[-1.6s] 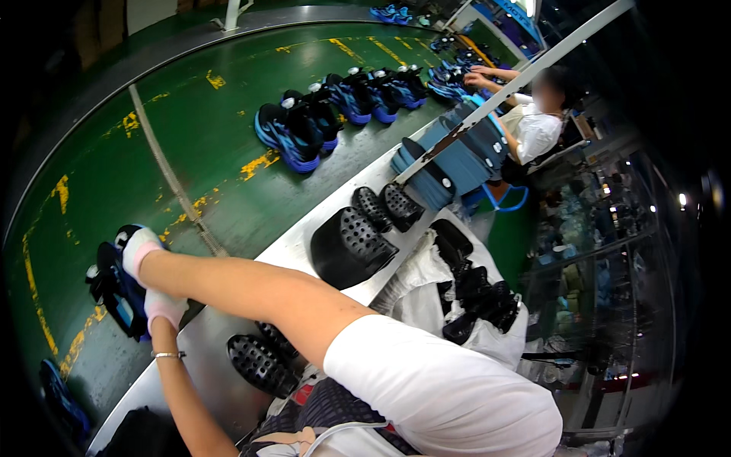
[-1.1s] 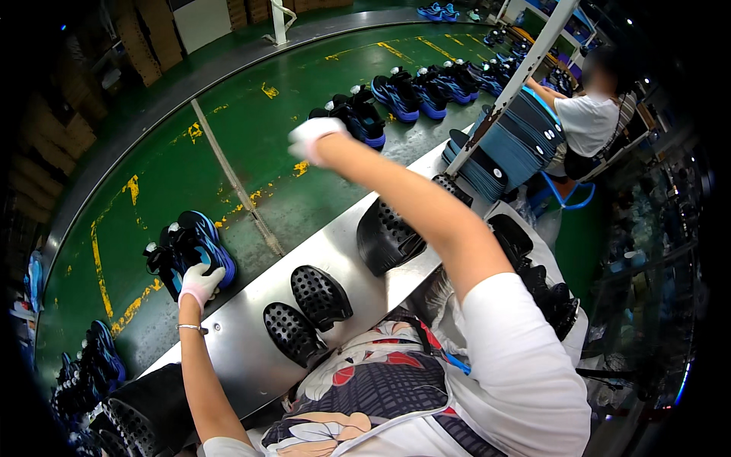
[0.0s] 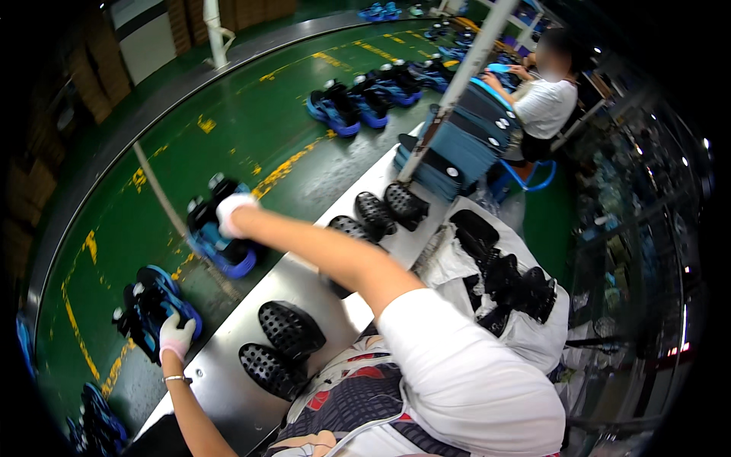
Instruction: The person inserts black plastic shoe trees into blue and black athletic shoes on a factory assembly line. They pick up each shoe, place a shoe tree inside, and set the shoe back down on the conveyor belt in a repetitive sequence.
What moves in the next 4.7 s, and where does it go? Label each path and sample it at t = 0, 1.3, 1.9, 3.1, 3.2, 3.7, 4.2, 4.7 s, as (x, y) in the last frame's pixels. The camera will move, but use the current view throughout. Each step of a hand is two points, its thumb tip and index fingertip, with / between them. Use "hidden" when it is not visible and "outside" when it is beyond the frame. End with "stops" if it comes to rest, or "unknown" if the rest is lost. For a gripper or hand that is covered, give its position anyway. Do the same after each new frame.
black and blue sneaker: (171, 299) (148, 310) stops
black and blue sneaker: (217, 243) (215, 271) (215, 271) (215, 271) (215, 271) (172, 274) (181, 267) (180, 269)
black and blue sneaker: (234, 206) (212, 233) stops
black perforated plastic shoe tree: (270, 369) (264, 352) (267, 352) (197, 334) (193, 334) (222, 248) (191, 255) hidden
left hand: (191, 321)/(184, 323) (239, 357)/(238, 348) (233, 349)/(231, 339) (151, 320)/(164, 312) (150, 320)/(163, 312) (209, 284)/(194, 270) (228, 275)/(221, 279) (229, 280)/(225, 284)
right hand: (229, 227)/(234, 222) (292, 382)/(278, 362) (300, 386)/(283, 363) (226, 351)/(235, 327) (223, 351)/(233, 329) (231, 252)/(251, 240) (192, 256)/(204, 242) (196, 272)/(202, 265)

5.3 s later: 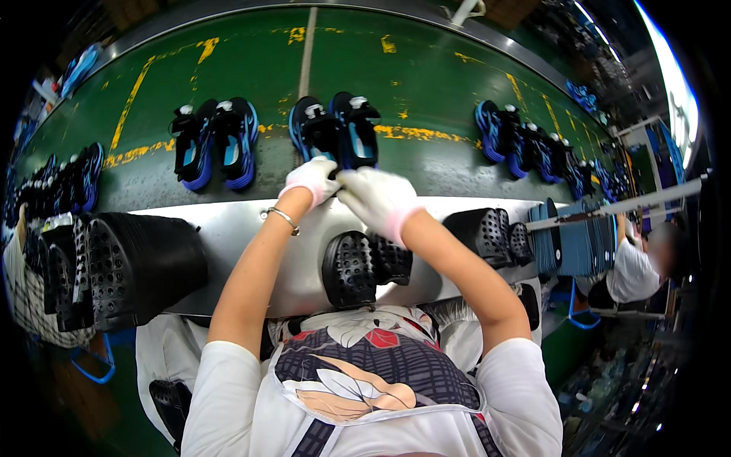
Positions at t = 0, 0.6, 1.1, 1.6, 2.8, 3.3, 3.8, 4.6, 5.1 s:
black and blue sneaker: (355, 131) (355, 131) (355, 131) (355, 131) (344, 127) (334, 126) (335, 136) (330, 140) (335, 133)
black and blue sneaker: (491, 130) (491, 130) (491, 130) (491, 130) (491, 130) (491, 130) (491, 130) (475, 133) (395, 143)
black and blue sneaker: (516, 143) (516, 143) (516, 143) (516, 143) (516, 143) (516, 143) (516, 143) (493, 151) (429, 150)
black perforated plastic shoe tree: (391, 258) (397, 243) (405, 230) (371, 189) hidden hidden hidden hidden hidden
left hand: (340, 180)/(331, 174) (333, 176)/(328, 161) (392, 204)/(395, 197) (379, 191)/(375, 173) (370, 173)/(355, 169) (360, 177)/(345, 169) (356, 171)/(340, 171) (353, 175)/(336, 173) (358, 166)/(341, 154)
right hand: (345, 196)/(347, 184) (387, 284)/(397, 261) (416, 287)/(431, 254) (398, 239)/(411, 212) (350, 136)/(349, 128) (344, 149)/(340, 137) (383, 122)/(383, 124) (487, 140)/(492, 140) (430, 149)/(431, 145)

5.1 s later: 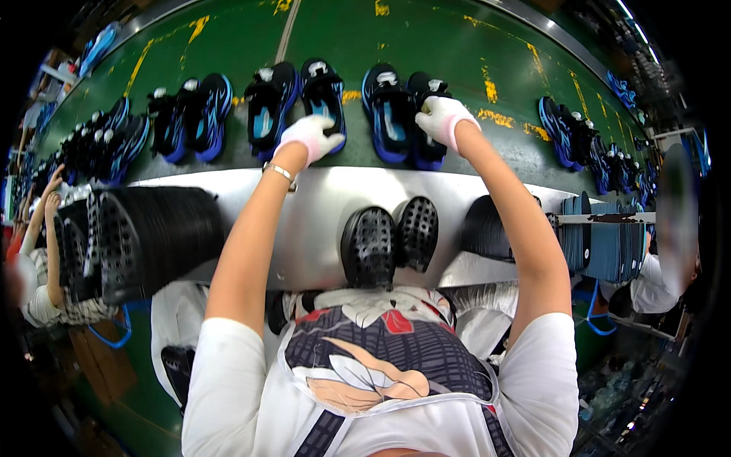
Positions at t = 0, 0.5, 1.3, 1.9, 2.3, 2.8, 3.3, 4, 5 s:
black and blue sneaker: (323, 103) (321, 107) (297, 105) stops
black and blue sneaker: (386, 112) (368, 105) (368, 105) (368, 105) (355, 102) (348, 100) (349, 103) (355, 106) (336, 107)
black and blue sneaker: (428, 120) (409, 113) stops
black perforated plastic shoe tree: (370, 244) (366, 233) (341, 186) (379, 147) (375, 108) hidden hidden hidden hidden
black perforated plastic shoe tree: (418, 232) (418, 232) (418, 232) (418, 232) (418, 232) (418, 232) (418, 232) (439, 227) (404, 171)
left hand: (343, 137)/(328, 125) (323, 136)/(313, 108) (339, 135)/(368, 143) (353, 142)/(353, 139) (383, 151)/(376, 139) (382, 152)/(369, 150) (379, 149)/(368, 145) (365, 146)/(360, 117) (397, 152)/(404, 141)
right hand: (422, 118)/(426, 114) (378, 284)/(383, 249) (379, 241)/(389, 195) (392, 167)/(411, 165) (385, 113)/(398, 113) (371, 120)/(370, 116) (364, 110)/(366, 105) (412, 265)/(424, 245) (410, 217)/(429, 193)

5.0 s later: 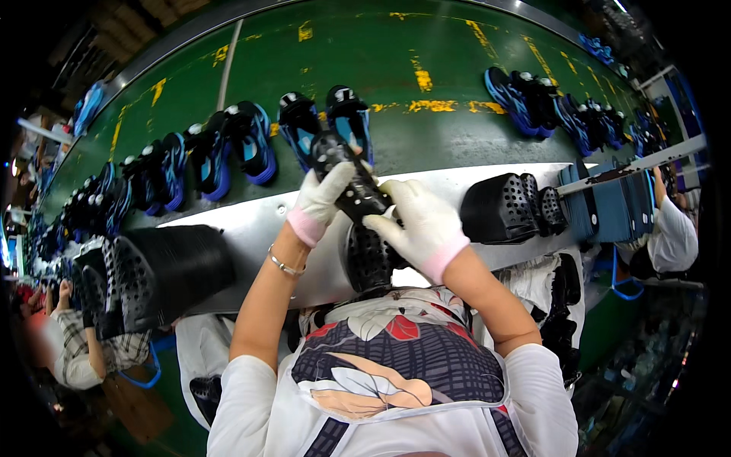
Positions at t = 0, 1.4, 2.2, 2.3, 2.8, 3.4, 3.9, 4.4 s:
black and blue sneaker: (349, 121) (326, 123) (312, 131) stops
small stack of black shoe trees: (552, 210) (552, 210) (549, 206) (544, 202) (545, 190) (556, 205) stops
left hand: (342, 164)/(353, 152) (359, 173)/(350, 168) (323, 167)/(320, 138) (313, 181)/(309, 154) (306, 219)/(304, 205) (307, 213)/(308, 201) (307, 209)/(309, 199) (313, 210)/(314, 198)
right hand: (370, 221)/(384, 194) (318, 132)/(321, 126) (562, 220)/(559, 196) (557, 226)/(552, 200) (560, 209)/(561, 191) (535, 209)/(533, 191) (521, 235)/(523, 230) (493, 255)/(493, 251)

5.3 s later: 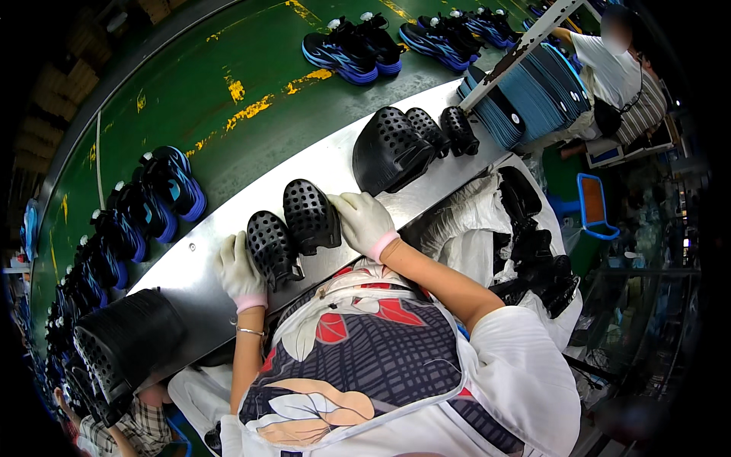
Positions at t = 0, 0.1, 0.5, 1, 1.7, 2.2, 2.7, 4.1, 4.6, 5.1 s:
black and blue sneaker: (339, 57) (339, 57) (339, 57) (339, 57) (339, 57) (339, 57) (339, 57) (317, 74) (264, 109) (264, 109)
black and blue sneaker: (372, 45) (372, 45) (372, 45) (372, 45) (372, 45) (372, 45) (372, 45) (347, 55) (292, 91) (292, 91)
black perforated plastic shoe tree: (272, 247) (272, 247) (272, 247) (272, 247) (272, 247) (272, 247) (272, 247) (272, 247) (294, 214) (301, 219)
left hand: (246, 251)/(241, 233) (247, 249)/(243, 233) (242, 232)/(241, 216) (254, 211)/(253, 191) (262, 211)/(260, 190) (259, 213)/(258, 190) (260, 212)/(258, 188) (288, 234)/(266, 239) (287, 217)/(279, 225) (289, 218)/(284, 227)
right hand: (347, 218)/(333, 200) (349, 218)/(333, 199) (352, 220)/(334, 194) (357, 224)/(342, 202) (357, 223)/(344, 204) (356, 226)/(341, 205) (357, 225)/(343, 204) (331, 99)/(337, 91) (326, 219)/(310, 196) (326, 243)/(317, 212)

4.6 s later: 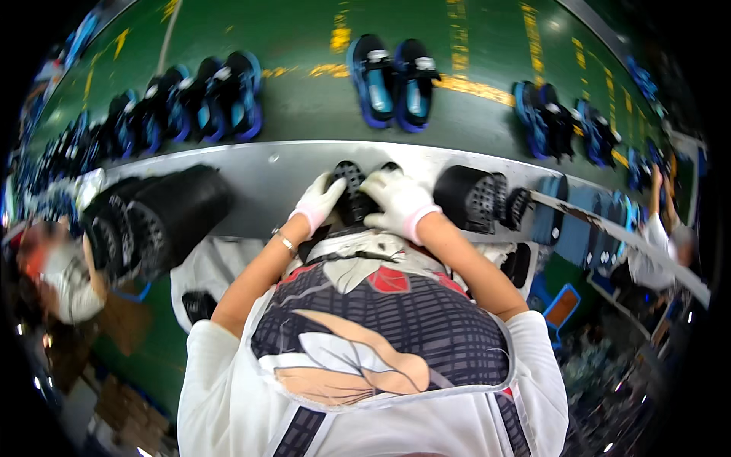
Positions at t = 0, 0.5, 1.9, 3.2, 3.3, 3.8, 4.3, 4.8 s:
black and blue sneaker: (372, 80) (372, 80) (361, 79) (338, 66) (332, 66) (342, 75) stops
black perforated plastic shoe tree: (348, 191) (351, 192) (370, 99) hidden hidden hidden hidden hidden
left hand: (340, 182)/(328, 174) (340, 181)/(330, 175) (357, 125)/(355, 109) (336, 115)/(334, 110) (338, 115)/(336, 112) (346, 127)/(356, 103) (366, 179)/(375, 158) (374, 173)/(378, 152)
right hand: (370, 214)/(368, 186) (359, 225)/(366, 197) (384, 119)/(399, 122) (339, 102)/(341, 100) (358, 138)/(364, 133) (376, 204)/(387, 189) (380, 205)/(394, 190) (391, 213)/(403, 198)

